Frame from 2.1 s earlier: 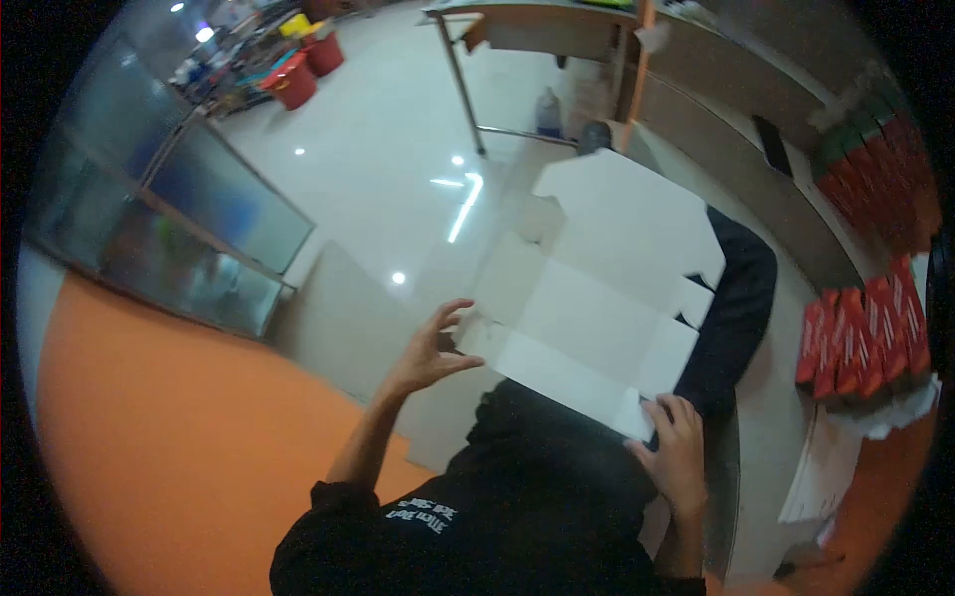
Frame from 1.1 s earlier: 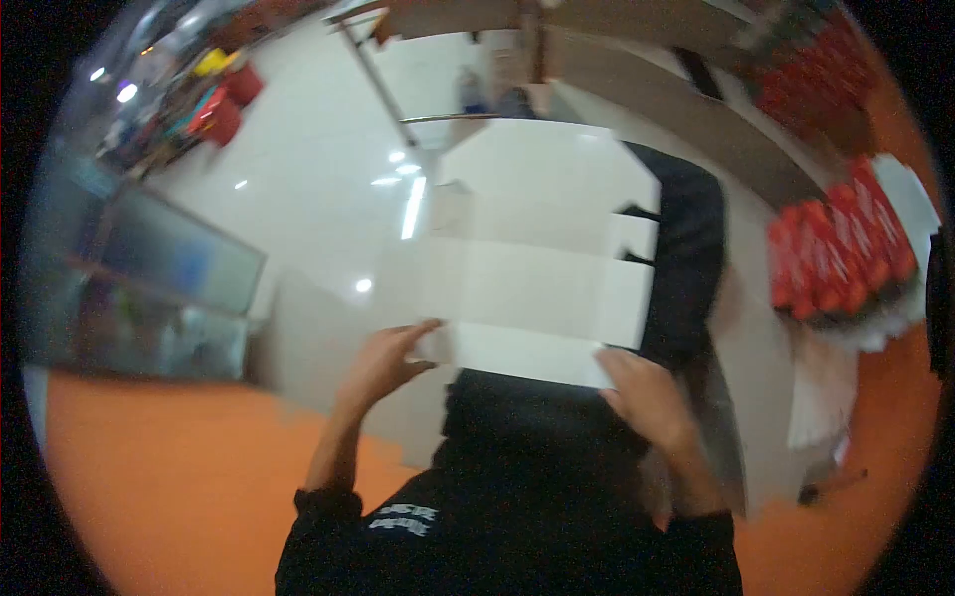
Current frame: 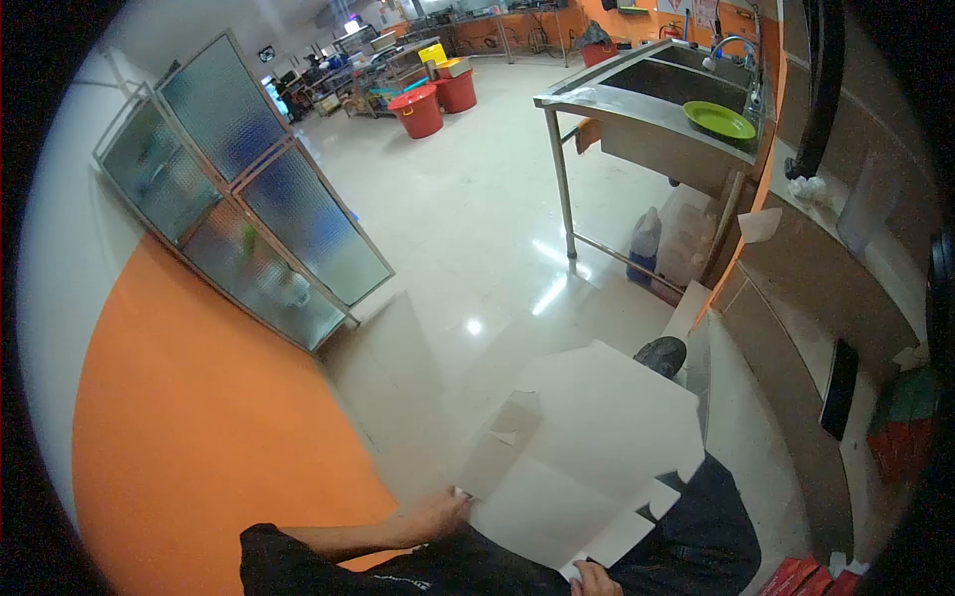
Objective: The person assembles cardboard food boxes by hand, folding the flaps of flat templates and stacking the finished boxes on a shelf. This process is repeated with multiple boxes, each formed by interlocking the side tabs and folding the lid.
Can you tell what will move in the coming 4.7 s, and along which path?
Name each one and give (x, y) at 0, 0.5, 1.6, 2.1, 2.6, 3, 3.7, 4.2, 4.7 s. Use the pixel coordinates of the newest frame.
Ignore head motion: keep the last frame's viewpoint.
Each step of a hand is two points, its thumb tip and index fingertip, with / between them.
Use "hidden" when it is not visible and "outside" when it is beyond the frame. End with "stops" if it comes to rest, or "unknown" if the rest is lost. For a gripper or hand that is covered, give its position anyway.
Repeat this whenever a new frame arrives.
white cardboard box template with red and green print: (585, 454) (577, 469) (567, 470) (571, 479) (572, 490) (582, 484) (585, 499) (548, 533) (556, 526)
left hand: (461, 512)/(467, 494) (456, 528)/(465, 502) (452, 487)/(458, 481) (450, 491)/(459, 487) (447, 505)/(456, 498) (459, 520)/(469, 510) (451, 532)/(462, 520) (450, 534)/(458, 521) (454, 511)/(462, 483)
right hand: (576, 581)/(579, 562) (590, 591)/(586, 575) outside outside (602, 584)/(614, 576) (625, 568)/(648, 558) (621, 581)/(642, 573) outside outside

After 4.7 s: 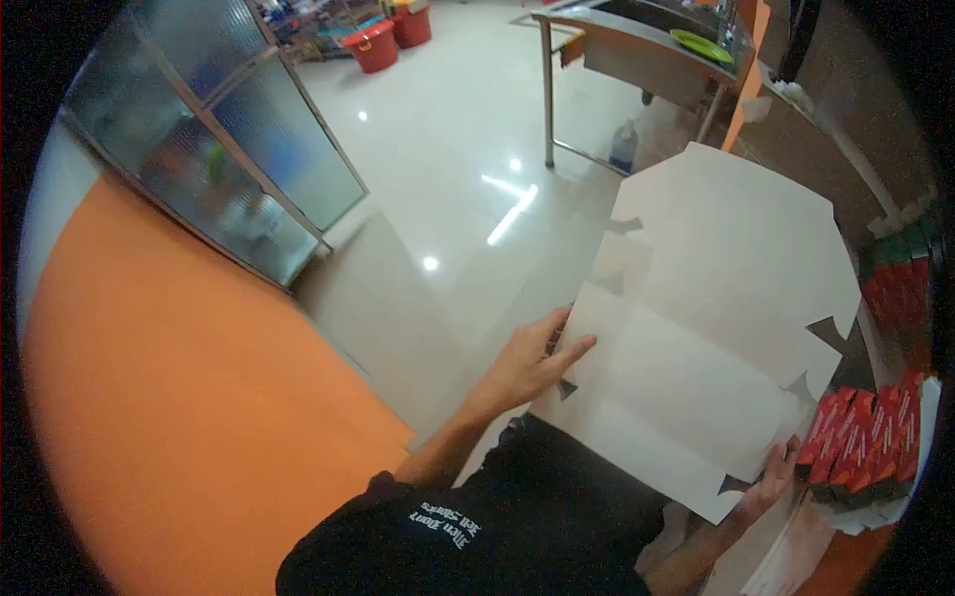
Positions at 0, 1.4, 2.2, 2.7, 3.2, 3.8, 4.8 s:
white cardboard box template with red and green print: (698, 328) (716, 313) (737, 296) (751, 311) (718, 285) (766, 376) (763, 371)
left hand: (590, 342)/(578, 316) (690, 399)/(694, 365) (726, 302)/(719, 250) (748, 363)/(757, 310) (744, 402)/(759, 351) (685, 391)/(728, 372) (723, 405)/(727, 365)
right hand: (785, 445)/(784, 429) (705, 394)/(711, 369) (715, 425)/(751, 401) (726, 411)/(766, 386) (715, 408)/(778, 364) (762, 435)/(818, 366) (745, 415)/(778, 378)

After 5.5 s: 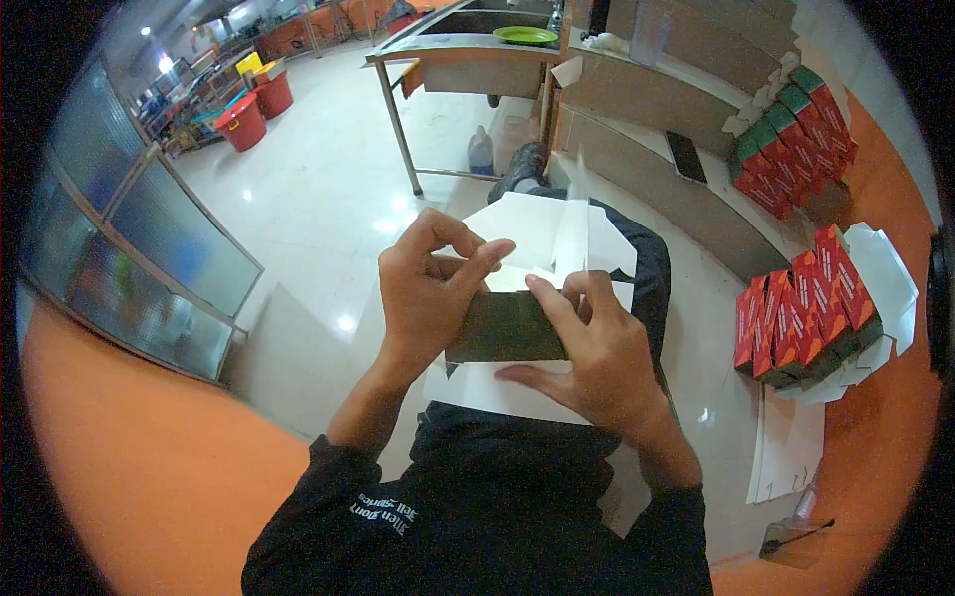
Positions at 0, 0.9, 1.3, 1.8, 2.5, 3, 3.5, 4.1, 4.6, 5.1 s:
white cardboard box template with red and green print: (522, 295) (544, 234) (554, 228) (532, 264) (546, 267) (547, 269) (557, 223) (528, 249) (559, 242) (644, 250)
left hand: (504, 244)/(476, 244) (526, 331)/(521, 315) (517, 364)/(539, 323) (535, 290)/(546, 280) (543, 299)/(556, 293) (553, 292)/(564, 284) (544, 230)/(545, 192) (559, 280)/(570, 236) (534, 205)/(545, 178) (570, 428)/(591, 395)
right hand: (528, 347)/(535, 289) (592, 328)/(595, 262) (589, 326)/(619, 282) (564, 336)/(562, 300) (597, 303)/(586, 270) (593, 302)/(582, 274) (556, 296)/(575, 263) (573, 286)/(608, 233) (648, 284)/(690, 233) (738, 271)/(755, 259)

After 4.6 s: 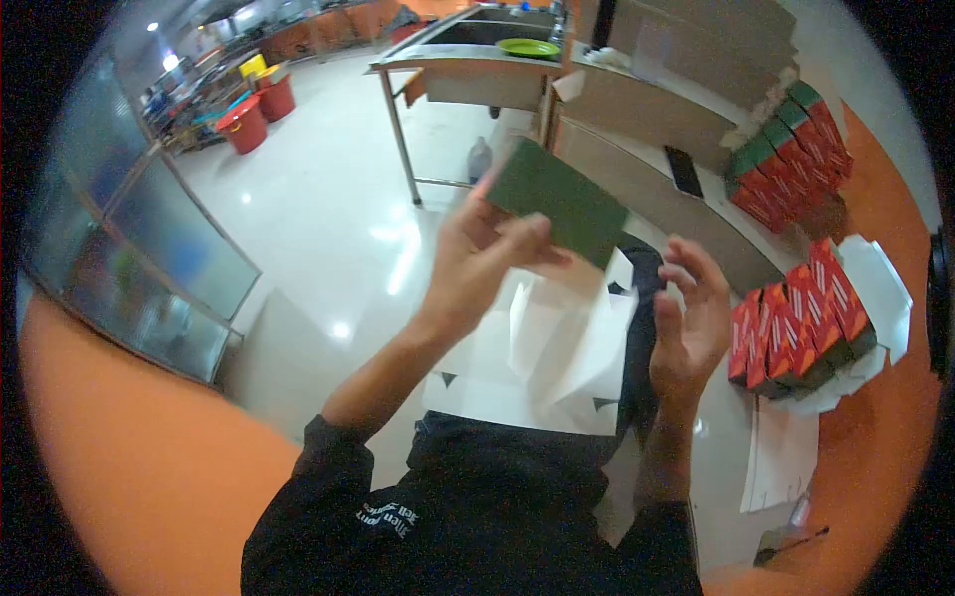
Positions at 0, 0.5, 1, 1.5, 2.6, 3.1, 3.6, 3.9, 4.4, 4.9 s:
white cardboard box template with red and green print: (560, 253) (642, 263) (727, 338) stops
white cardboard box template with red and green print: (522, 343) (522, 343) (522, 343) (548, 318) (544, 311) (545, 252) (493, 320) (514, 318) (535, 313) (539, 314)
left hand: (537, 217)/(548, 191) (568, 434)/(589, 402) (471, 358)/(479, 334) (451, 382)/(445, 348) (452, 337)/(428, 308) (455, 382)/(444, 347) (433, 337)/(421, 324) (469, 362)/(460, 330) (519, 406)/(501, 367) (525, 392)/(513, 354)
right hand: (646, 295)/(686, 246) (733, 283)/(749, 271) (766, 284)/(778, 264) (549, 423)/(544, 406) (574, 361)/(575, 350) (611, 351)/(614, 338) (592, 363)/(618, 339) (604, 348)/(620, 331) (575, 353)/(579, 337) (560, 351)/(583, 338)

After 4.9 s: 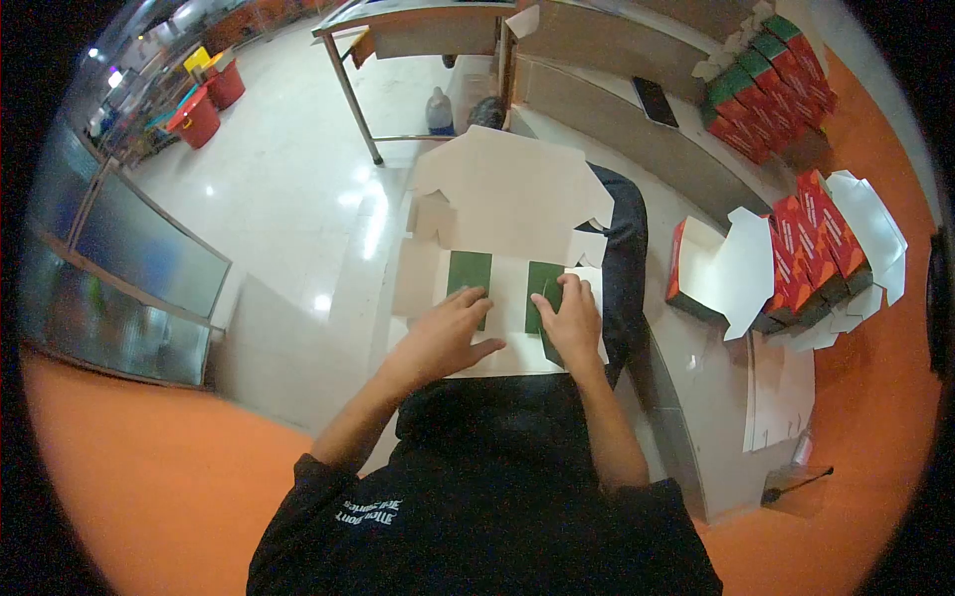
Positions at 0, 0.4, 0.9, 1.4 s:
white cardboard box template with red and green print: (507, 261) (507, 265) (521, 189) (490, 219)
left hand: (506, 346)/(488, 306) (563, 304)/(554, 306) (541, 227)/(544, 195) (565, 294)/(564, 263)
right hand: (539, 298)/(562, 281) (565, 336)/(570, 321) (604, 316)/(612, 288) (580, 308)/(601, 271)

